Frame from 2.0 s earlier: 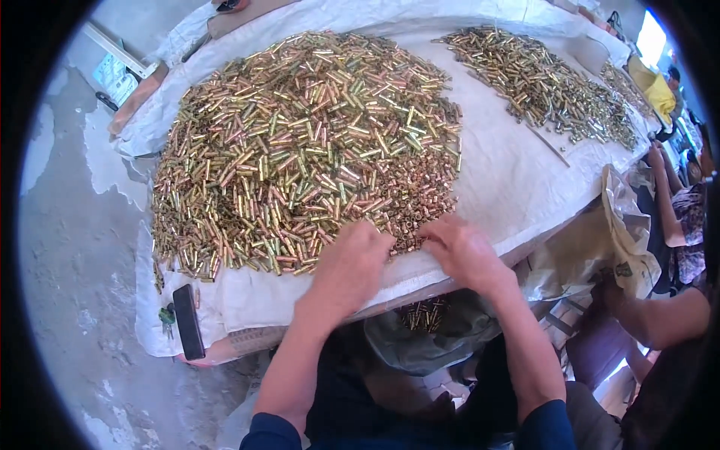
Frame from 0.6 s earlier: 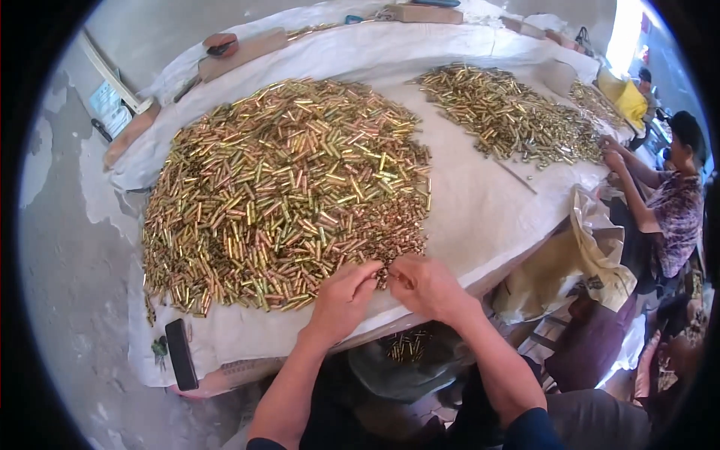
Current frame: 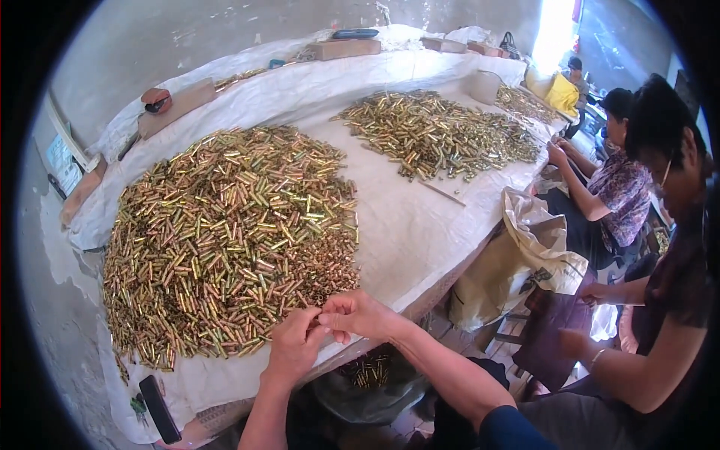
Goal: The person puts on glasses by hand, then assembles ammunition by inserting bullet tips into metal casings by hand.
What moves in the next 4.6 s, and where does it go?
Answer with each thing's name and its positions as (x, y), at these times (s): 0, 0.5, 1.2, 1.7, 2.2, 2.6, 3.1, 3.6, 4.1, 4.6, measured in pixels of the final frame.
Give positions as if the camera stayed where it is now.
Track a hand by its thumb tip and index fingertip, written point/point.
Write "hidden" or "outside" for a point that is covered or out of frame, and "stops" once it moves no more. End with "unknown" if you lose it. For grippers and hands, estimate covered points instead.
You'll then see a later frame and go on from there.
brass casing: (316, 322) (303, 313) (307, 316) (317, 314) (329, 324) hidden hidden hidden hidden hidden
brass casing: hidden hidden hidden hidden hidden hidden hidden (409, 178) (379, 244) (381, 251)
left hand: (321, 326)/(318, 312) (301, 311)/(301, 307) (304, 307)/(308, 307) (312, 311)/(314, 309) (330, 328)/(331, 341) (384, 375)/(381, 365) (371, 375)/(368, 367) (375, 371)/(370, 366) stops
right hand: (321, 319)/(325, 325) (325, 312)/(320, 308) (325, 315)/(325, 307) (329, 319)/(329, 312) (334, 338)/(345, 333) (425, 193)/(427, 193) (424, 179)/(425, 175) (414, 177)/(416, 171) (378, 249)/(376, 238) (378, 254)/(377, 251)

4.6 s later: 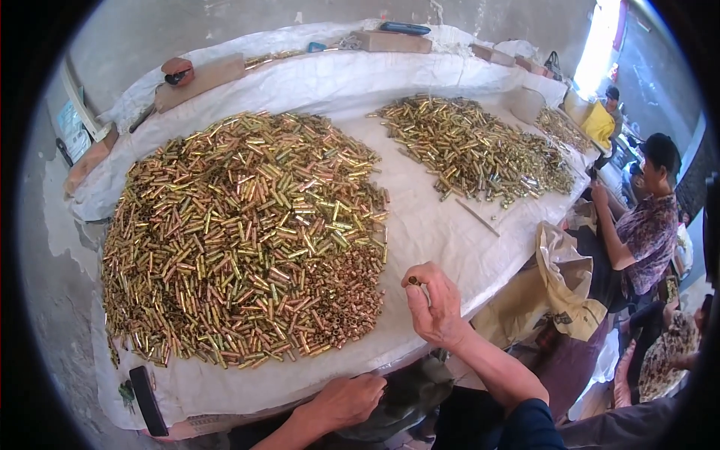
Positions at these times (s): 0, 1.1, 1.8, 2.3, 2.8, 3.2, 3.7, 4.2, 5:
grey-green woven sack: (403, 399) (403, 399) (365, 398) (356, 402) (349, 390) (353, 376) (383, 386) (370, 417) (370, 417)
left hand: (382, 394)/(376, 389) (371, 386)/(374, 378) (332, 393)/(314, 398) (313, 382)/(302, 377) (323, 374)/(326, 372) (311, 363)/(305, 361) (368, 425)/(364, 411) (287, 409)/(283, 398) (305, 343)/(305, 327)
right hand: (411, 285)/(410, 280) (467, 248)/(470, 254) (401, 374)/(430, 357) (385, 382)/(387, 383) (387, 385)/(390, 387) (379, 375)/(380, 381) (393, 387)/(396, 383) (401, 404)/(415, 400) (367, 325)/(369, 321)

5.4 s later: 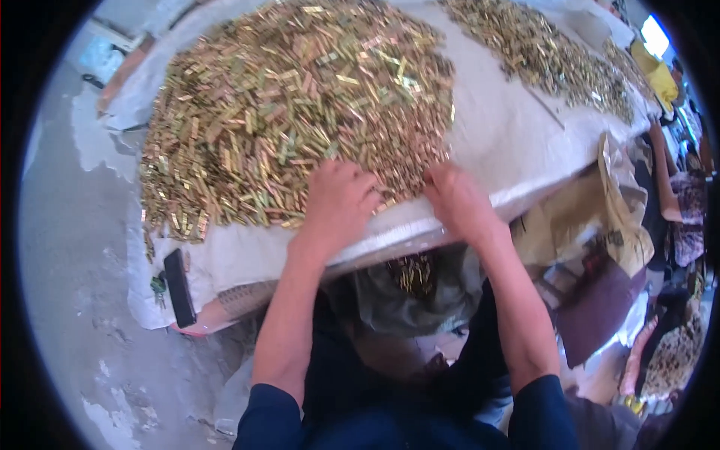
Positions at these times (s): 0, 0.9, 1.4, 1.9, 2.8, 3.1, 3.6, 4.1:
brass casing: hidden hidden hidden (406, 236) (393, 234) (402, 246) (412, 258) (422, 277)
small copper-colored tip: hidden hidden (426, 189) (422, 231) (408, 236) (411, 247) hidden hidden
left hand: (371, 197)/(371, 183) (360, 178)/(357, 175) (365, 194)/(363, 190) (409, 241)/(410, 228) (394, 234)/(397, 224) (397, 242)/(402, 237) (403, 246)/(413, 256) (416, 283)/(417, 279)
right hand: (435, 186)/(434, 183) (451, 176)/(449, 172) (438, 195)/(436, 188) (428, 233)/(426, 228) (415, 244)/(419, 235) (416, 252)/(420, 244) (414, 261)/(426, 259) (425, 287)/(432, 284)

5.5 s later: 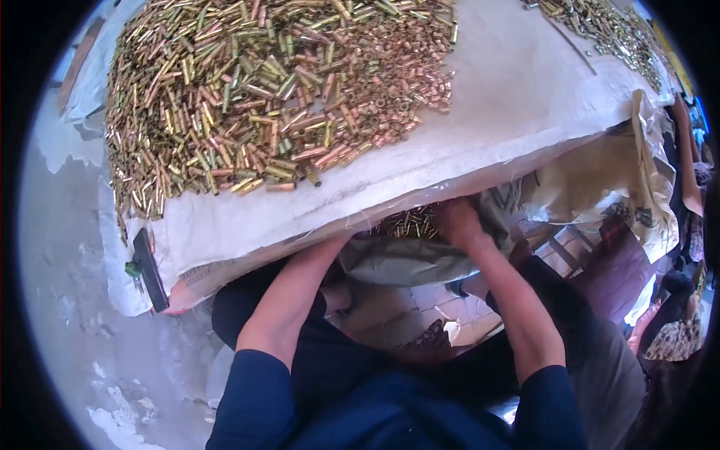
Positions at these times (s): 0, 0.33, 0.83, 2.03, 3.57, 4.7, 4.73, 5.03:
grey-green woven sack: (414, 245) (421, 248) (412, 250) (413, 260) stops
left hand: (381, 227)/(379, 209) (358, 283)/(369, 268) (286, 281)/(292, 274) (345, 269)/(339, 259) (278, 178)/(270, 169) (282, 188)/(280, 178) (291, 188)/(289, 176) (318, 186)/(326, 173)
right hand: (435, 223)/(436, 213) (388, 271)/(397, 243) (397, 277)/(399, 274) (426, 292)/(425, 280) (396, 132)/(406, 118) (396, 132)/(411, 131) (402, 133)/(415, 132) (411, 148)/(417, 145)

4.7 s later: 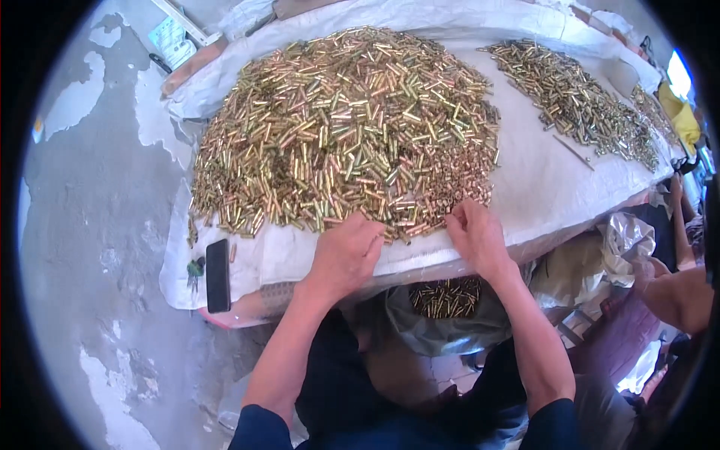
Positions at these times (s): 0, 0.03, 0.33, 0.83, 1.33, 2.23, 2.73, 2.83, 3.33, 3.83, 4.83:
brass casing: hidden hidden hidden hidden (438, 235) (428, 238) (435, 252) (436, 260) hidden hidden hidden
small copper-colored tip: hidden hidden (457, 219) (447, 210) (459, 244) (437, 240) (440, 254) hidden hidden hidden hidden
left hand: (374, 237)/(373, 230) (382, 238)/(382, 230) (394, 244)/(400, 236) (399, 224)/(402, 215) (438, 244)/(436, 235) (424, 232)/(425, 232) (434, 243)/(435, 250) (436, 246)/(440, 257) (439, 270)/(443, 265) (411, 219)/(422, 201) (421, 246)/(419, 238)
right hand: (449, 216)/(458, 216) (453, 217)/(461, 217) (459, 227)/(462, 226) (451, 216)/(453, 212) (462, 247)/(460, 241) (440, 241)/(441, 239) (441, 254)/(444, 253) (440, 262)/(445, 262) (458, 237)/(458, 237) (439, 224)/(438, 217) (455, 221)/(455, 215)

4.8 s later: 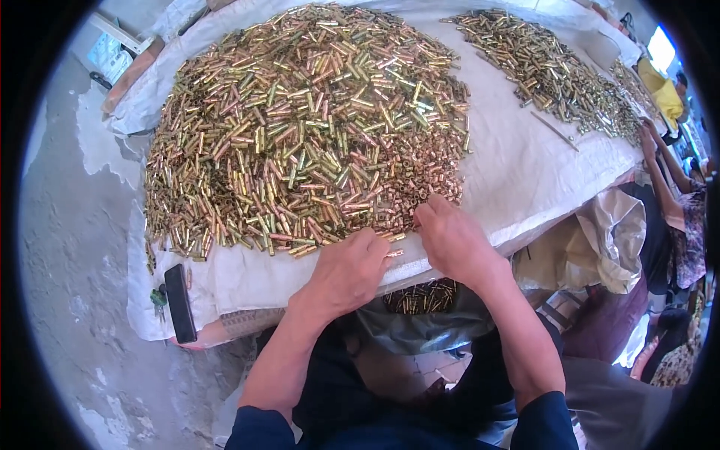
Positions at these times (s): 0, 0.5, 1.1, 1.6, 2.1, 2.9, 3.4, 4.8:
small copper-colored tip: hidden hidden (406, 238) (412, 240) (411, 258) hidden hidden hidden
left hand: (388, 261)/(385, 253) (384, 251)/(379, 242) (393, 252)/(391, 241) (393, 249)/(393, 236) (401, 258)/(405, 251) (398, 253)/(394, 247) (393, 240)/(392, 233) (393, 238)/(395, 237)
right hand: (426, 227)/(426, 220) (418, 235)/(423, 229) (408, 239)/(410, 236) (416, 247)/(410, 227) (420, 261)/(414, 226) (434, 232)/(429, 224) (420, 229)/(424, 224) (407, 252)/(410, 244)

